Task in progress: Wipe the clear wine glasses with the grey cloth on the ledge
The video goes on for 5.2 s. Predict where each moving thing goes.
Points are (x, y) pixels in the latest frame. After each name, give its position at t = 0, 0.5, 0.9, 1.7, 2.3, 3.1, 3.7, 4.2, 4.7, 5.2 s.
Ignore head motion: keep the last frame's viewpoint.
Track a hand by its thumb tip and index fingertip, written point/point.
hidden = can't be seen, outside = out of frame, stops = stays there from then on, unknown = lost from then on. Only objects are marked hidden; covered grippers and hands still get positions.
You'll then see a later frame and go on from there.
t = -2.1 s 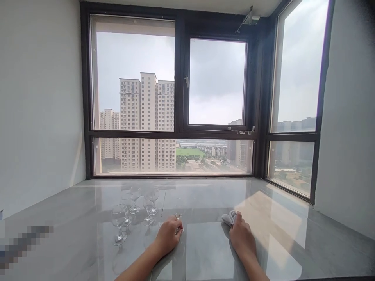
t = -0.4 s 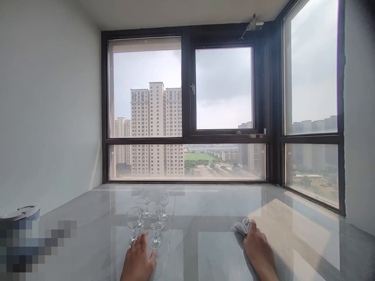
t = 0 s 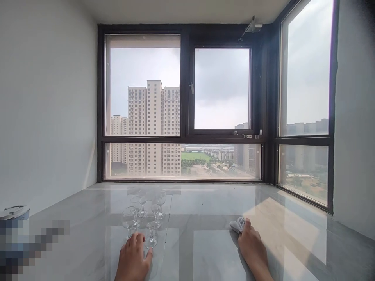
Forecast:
grey cloth: (237, 226) (237, 225) (237, 225) (237, 225) (207, 225) (203, 220) (193, 225) (186, 232) (184, 232) (188, 227)
clear wine glass: (152, 230) (152, 230) (153, 228) (194, 215) (194, 213) (190, 213) (185, 212) (188, 210) (188, 210) (197, 206)
clear wine glass: (156, 214) (156, 214) (156, 214) (156, 214) (156, 214) (156, 214) (156, 214) (156, 214) (160, 213) (171, 208)
left hand: (147, 248)/(146, 240) (154, 257)/(156, 235) (155, 254)/(160, 240) (188, 222)/(191, 223) (184, 222)/(190, 216) (189, 220)/(190, 227) (186, 221)/(188, 222) (164, 214)/(157, 208) (163, 215)/(155, 209) (171, 215)/(169, 209)
right hand: (246, 231)/(244, 220) (247, 230)/(245, 221) (247, 230)/(246, 220) (248, 230)/(245, 220) (216, 235)/(211, 216) (206, 223)/(213, 211) (199, 233)/(195, 218) (194, 243)/(187, 222) (191, 245)/(184, 220) (193, 236)/(191, 218)

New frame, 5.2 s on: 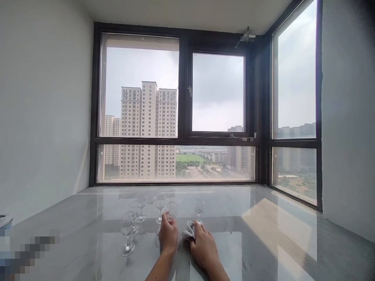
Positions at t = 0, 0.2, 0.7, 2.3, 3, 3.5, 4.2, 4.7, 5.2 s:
grey cloth: (189, 231) (192, 229) (192, 226) (195, 228) (191, 226) (202, 221) (200, 224) (193, 230) (187, 235)
clear wine glass: (172, 212) (172, 212) (176, 214) (176, 214) (179, 213) (193, 226) (186, 223) (184, 223) (187, 221)
left hand: (171, 220)/(169, 213) (172, 220)/(170, 214) (176, 223)/(178, 220) (176, 223)/(178, 221) (178, 220)/(180, 219) (184, 228)/(188, 229) (187, 222)/(187, 231) (187, 224)/(187, 228) (180, 214)/(187, 223)
right hand: (195, 240)/(192, 222) (197, 236)/(196, 220) (197, 232)/(196, 218) unknown

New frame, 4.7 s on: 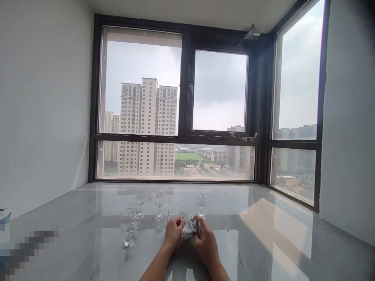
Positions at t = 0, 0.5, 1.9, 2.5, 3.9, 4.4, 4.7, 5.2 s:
grey cloth: (192, 227) (186, 232) (196, 227) (198, 224) (192, 237) (184, 234) (192, 231) (199, 228)
clear wine glass: (183, 220) (187, 219) (203, 214) stops
clear wine glass: (159, 206) (159, 206) (163, 204) (165, 205) (165, 206) (174, 209) (181, 210) (192, 213)
left hand: (186, 221)/(186, 225) (179, 211)/(186, 221) (163, 214)/(157, 207) (162, 215)/(162, 210) (163, 215)/(163, 210) unknown
right hand: (199, 235)/(194, 217) (197, 241)/(187, 222) (205, 231)/(202, 219) (202, 234)/(202, 217) (200, 248)/(190, 238) (205, 247)/(191, 233) unknown

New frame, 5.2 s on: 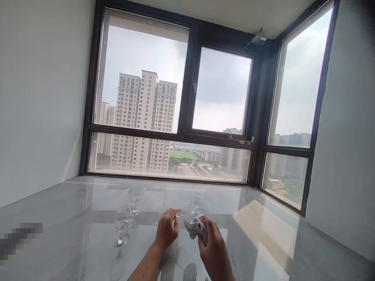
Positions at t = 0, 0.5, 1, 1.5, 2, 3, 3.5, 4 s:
grey cloth: (195, 228) (207, 216) (229, 225) (231, 228) (232, 228) (230, 229) (231, 229) (226, 237)
clear wine glass: (188, 212) (188, 221) (184, 226) (198, 233) (209, 229) stops
clear wine glass: (121, 229) (121, 229) (121, 229) (121, 229) (121, 229) (140, 220) (176, 216) (177, 219)
left hand: (175, 218)/(180, 213) (181, 229)/(182, 232) (189, 228)/(188, 227) (198, 239)/(196, 236) (202, 233)/(202, 225) (143, 227)/(140, 220) (173, 222)/(175, 213) (170, 227)/(174, 215)
right hand: (205, 233)/(200, 218) (208, 220)/(213, 212) (228, 228)/(235, 221) (235, 236)/(237, 225) (235, 234)/(238, 225) (235, 233)/(237, 226) (235, 233)/(238, 226) (228, 241)/(231, 233)

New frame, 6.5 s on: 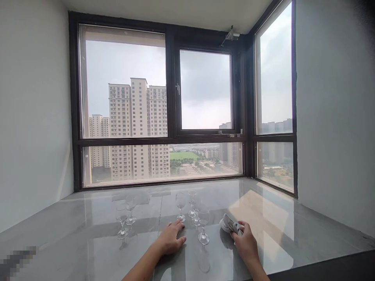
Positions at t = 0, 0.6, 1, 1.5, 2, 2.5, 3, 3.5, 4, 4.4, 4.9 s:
grey cloth: (231, 226) (229, 226) (229, 227) (228, 226) (199, 250) (231, 235) (226, 236) stops
clear wine glass: (122, 221) (119, 220) (136, 219) (175, 236) (178, 233) (179, 228) (180, 230) (177, 231) (182, 217) (184, 216) (183, 219)
left hand: (183, 239)/(186, 230) (124, 220)/(112, 215) (139, 227)/(138, 223) (176, 239)/(178, 231) (173, 239)/(177, 231) (174, 240)/(176, 240) (176, 238)/(174, 247) (176, 241)/(178, 244) (184, 226)/(183, 223) (185, 224)/(183, 223) (157, 216)/(158, 219)
right hand: (233, 229)/(238, 223) (233, 229)/(237, 223) (233, 229)/(237, 223) (234, 231)/(237, 223) (205, 254)/(207, 239) (234, 240)/(235, 229) (235, 245)/(230, 232) (235, 244)/(229, 232) (236, 243)/(230, 234) (237, 243)/(231, 232) (236, 243)/(233, 231)

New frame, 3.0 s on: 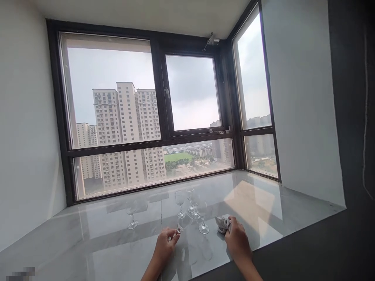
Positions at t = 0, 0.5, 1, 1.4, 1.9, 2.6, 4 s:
grey cloth: (223, 223) (223, 223) (222, 222) (222, 223) (225, 223) (224, 224) (207, 246)
clear wine glass: (182, 225) (179, 227) (182, 213) (184, 212) (184, 215) stops
clear wine glass: (132, 214) (132, 214) (132, 214) (132, 214) (132, 214) (130, 213) (184, 228)
left hand: (179, 232)/(178, 241) (180, 235)/(181, 238) (185, 221)/(184, 218) (186, 219)/(184, 218) (159, 215)/(160, 219) (134, 215)/(123, 212) (180, 236)/(183, 226)
right hand: (232, 230)/(227, 219) (232, 229)/(226, 219) (233, 228)/(226, 220) (233, 228)/(228, 219) (233, 228)/(230, 218) (232, 227)/(230, 217) (214, 245)/(213, 230)

